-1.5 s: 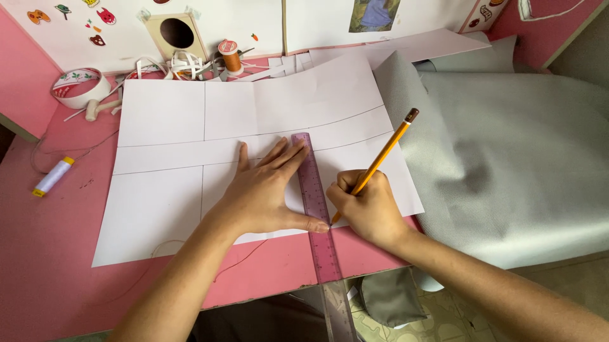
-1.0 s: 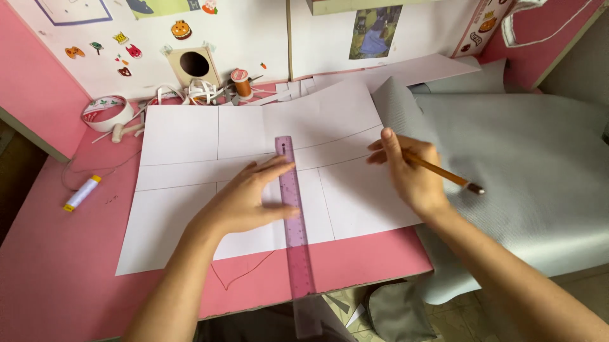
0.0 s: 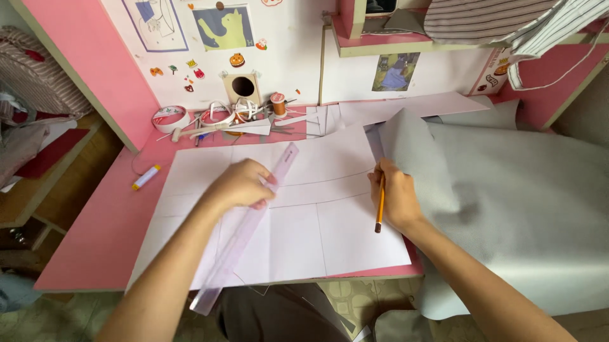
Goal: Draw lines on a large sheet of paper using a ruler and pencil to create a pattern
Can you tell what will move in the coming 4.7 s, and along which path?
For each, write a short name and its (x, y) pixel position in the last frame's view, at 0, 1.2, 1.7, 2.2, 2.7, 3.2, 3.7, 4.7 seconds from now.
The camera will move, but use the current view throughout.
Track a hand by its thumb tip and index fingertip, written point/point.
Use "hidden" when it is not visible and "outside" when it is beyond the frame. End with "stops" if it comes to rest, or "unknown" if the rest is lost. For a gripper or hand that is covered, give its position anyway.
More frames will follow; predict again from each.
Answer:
transparent pink ruler: (247, 226) (269, 232) (277, 228) (270, 226) (269, 218) (252, 197) (257, 230) (279, 223)
yellow pencil: (381, 200) (371, 238) (339, 167) (339, 160) (353, 154) (352, 156) (355, 162) (348, 164)
large white paper sheet with ruled lines: (271, 211) (242, 265) (244, 259) stops
left hand: (272, 197)/(275, 183) (263, 207)/(265, 191) (286, 246)/(273, 185) (270, 221)/(268, 177) (260, 228)/(296, 222) (259, 206)/(236, 226) (269, 207)/(246, 223) (284, 238)/(273, 185)
right hand: (374, 176)/(377, 181) (350, 219)/(360, 213) (300, 149)/(292, 168) (306, 142)/(295, 160) (327, 133)/(313, 149) (323, 136)/(310, 151) (326, 138)/(313, 148) (313, 144)/(302, 158)

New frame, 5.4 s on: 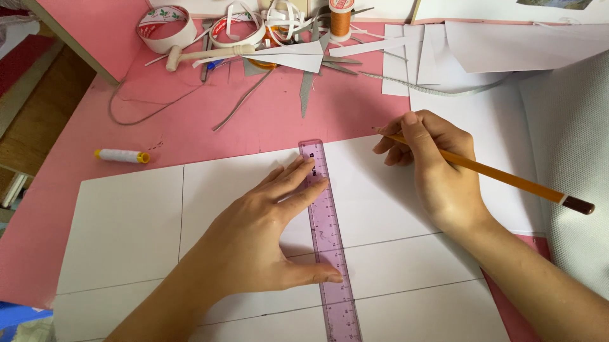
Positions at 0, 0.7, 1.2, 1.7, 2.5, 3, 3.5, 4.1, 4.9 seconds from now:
transparent pink ruler: (329, 245) (329, 244) (327, 238) (321, 234) (303, 176) (300, 143) (298, 139) stops
yellow pencil: (481, 169) (481, 169) (470, 146) (482, 114) (553, 149) (549, 146) (558, 129) (549, 125) (542, 120)
left hand: (337, 282)/(326, 181) (336, 283)/(326, 182) (338, 284)/(326, 179) (327, 255)/(331, 185) (344, 171)/(362, 144) (332, 141)/(383, 124) (339, 142)/(371, 126) (333, 139)/(371, 123) (334, 140)/(367, 119)
right hand: (409, 115)/(380, 136) (407, 115)/(380, 136) (380, 118)/(381, 136) (403, 68)/(405, 107) (524, 77)/(486, 86) (511, 74)/(476, 96) (519, 66)/(480, 91) (499, 69)/(462, 93) (500, 61)/(458, 93)

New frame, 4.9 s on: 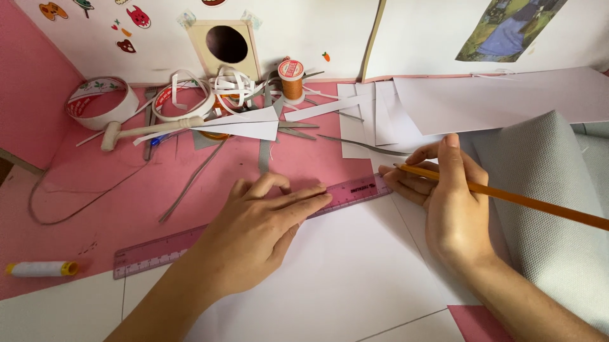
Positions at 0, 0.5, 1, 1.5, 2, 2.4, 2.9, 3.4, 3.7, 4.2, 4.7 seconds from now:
yellow pencil: (502, 195) (505, 195) (494, 200) (480, 207) (487, 201) (513, 167) (503, 204) (459, 219) (456, 221) (454, 225) (454, 226)
left hand: (296, 222)/(328, 197) (293, 221)/(328, 198) (277, 213)/(307, 155) (271, 214)/(319, 174) (291, 220)/(324, 201) (294, 219)/(327, 198) (289, 217)/(325, 196) (286, 221)/(327, 196) (285, 221)/(328, 196) (283, 224)/(327, 195) (280, 224)/(325, 195)
right hand: (452, 135)/(416, 164) (452, 132)/(415, 165) (443, 139)/(407, 170) (429, 144)/(397, 176) (443, 136)/(401, 169) (432, 129)/(422, 145) (409, 159)/(381, 183) (394, 191)/(379, 184) (395, 187)/(381, 181) stops

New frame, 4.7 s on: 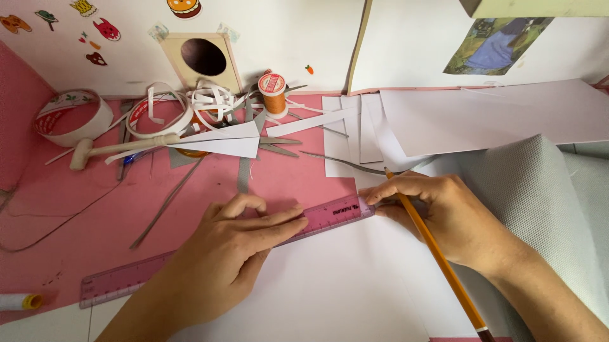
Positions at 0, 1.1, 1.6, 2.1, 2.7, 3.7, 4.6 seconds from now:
yellow pencil: (439, 256) (371, 238) (362, 244) (358, 248) (359, 246) (357, 242) (360, 238)
left hand: (259, 251)/(306, 220) (250, 247)/(292, 242) (253, 242)/(274, 259) (251, 243)/(277, 254) (249, 246)/(281, 251) (250, 242)/(266, 266) (253, 242)/(273, 261)
right hand: (377, 209)/(366, 206) (264, 236)/(291, 248) (262, 234)/(283, 253) (253, 236)/(276, 256) (257, 235)/(276, 254) (258, 232)/(275, 258) (262, 230)/(277, 257)

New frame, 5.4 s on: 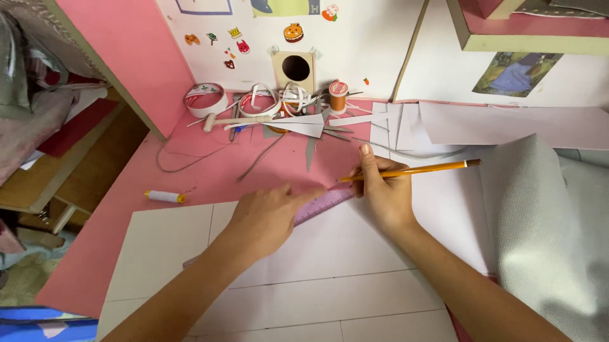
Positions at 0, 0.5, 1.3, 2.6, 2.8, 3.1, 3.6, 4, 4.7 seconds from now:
transparent pink ruler: (274, 228) (291, 264) (317, 259) (319, 265) (319, 264) (319, 261) (318, 262) (319, 265) (319, 270)
yellow pencil: (409, 171) (392, 181) (378, 175) (386, 174) (385, 176) (383, 175) (379, 175) (379, 176) (376, 185)
left hand: (289, 210)/(318, 196) (300, 256)/(307, 204) (325, 303)/(312, 196) (327, 308)/(314, 200) stops
right hand: (362, 147)/(349, 177) (331, 169)/(334, 177) (321, 177)/(333, 191) (329, 169)/(345, 189) (327, 170)/(342, 184) (326, 172)/(344, 190) (325, 175)/(343, 192) (327, 177)/(345, 193) (328, 184)/(346, 199)

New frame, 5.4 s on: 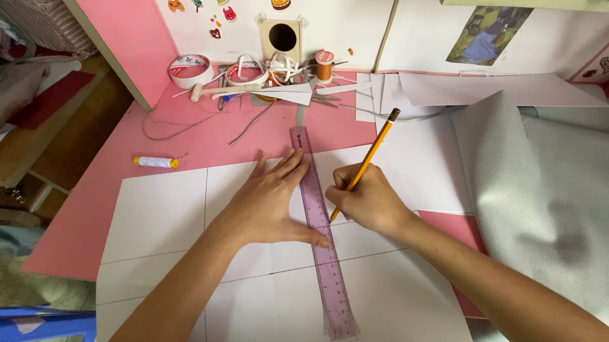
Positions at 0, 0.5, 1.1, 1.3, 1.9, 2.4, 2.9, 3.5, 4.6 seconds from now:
yellow pencil: (364, 165) (365, 167) (361, 153) (361, 139) (358, 126) (369, 138) (366, 138) (371, 151) (401, 178)
right hand: (337, 193)/(357, 196) (334, 195)/(346, 206) (331, 180)/(339, 191) (330, 162)/(337, 176) (324, 131)/(327, 144) (321, 135)/(326, 150) (319, 135)/(328, 150) (324, 156)/(333, 169) (343, 157)/(340, 179)

